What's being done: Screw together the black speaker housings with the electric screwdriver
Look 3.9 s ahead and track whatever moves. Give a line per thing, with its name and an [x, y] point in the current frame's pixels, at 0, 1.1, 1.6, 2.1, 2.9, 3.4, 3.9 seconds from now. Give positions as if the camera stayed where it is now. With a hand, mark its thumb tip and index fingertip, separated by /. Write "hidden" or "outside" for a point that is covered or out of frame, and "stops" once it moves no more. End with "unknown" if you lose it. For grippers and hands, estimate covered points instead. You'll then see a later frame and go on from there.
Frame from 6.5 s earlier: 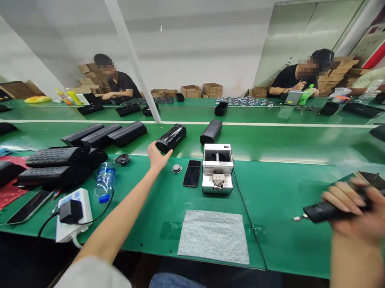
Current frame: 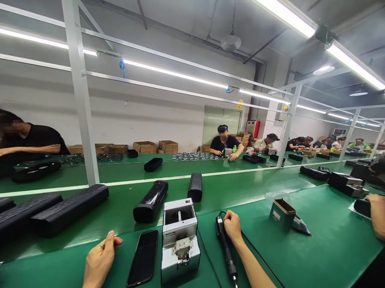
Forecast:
left hand: [115, 230]/[119, 242] [116, 232]/[118, 232] [113, 233]/[118, 236] stops

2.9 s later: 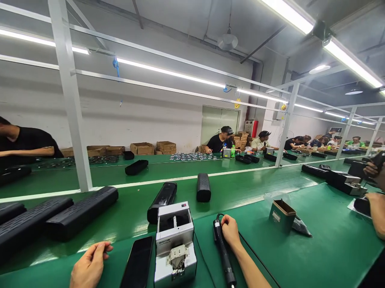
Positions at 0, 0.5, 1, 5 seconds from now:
black electric screwdriver: [223, 251] [223, 251] [223, 251] [224, 229]
right hand: [217, 216]/[219, 217] [216, 216]/[218, 217] [216, 217]/[218, 217] [218, 204]/[217, 208]

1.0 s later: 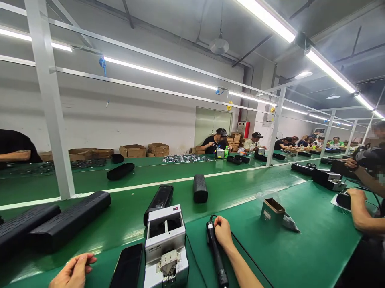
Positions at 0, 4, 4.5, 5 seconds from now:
black electric screwdriver: [216, 254] [217, 231] [227, 226] [222, 231]
right hand: [209, 218]/[212, 218] [211, 206]/[210, 209] [220, 198]/[216, 200] [219, 207]/[213, 211]

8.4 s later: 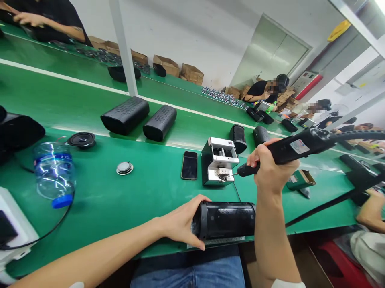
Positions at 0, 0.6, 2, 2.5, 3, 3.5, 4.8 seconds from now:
black electric screwdriver: [283, 152] [275, 181] [267, 171] [298, 149] [285, 143] [283, 145] [243, 172]
right hand: [257, 145]/[264, 148] [271, 161]/[290, 159] [251, 176]/[262, 160] [267, 141]/[275, 146] [258, 136]/[267, 139] [258, 137]/[267, 141] [222, 174]/[234, 180]

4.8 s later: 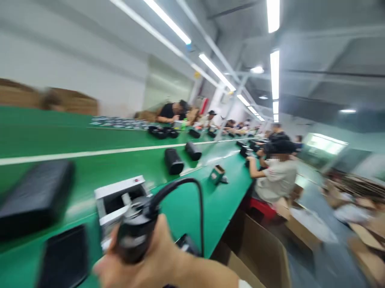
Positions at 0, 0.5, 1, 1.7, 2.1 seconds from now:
black electric screwdriver: [135, 232] [135, 234] [134, 235] [175, 172] [167, 170]

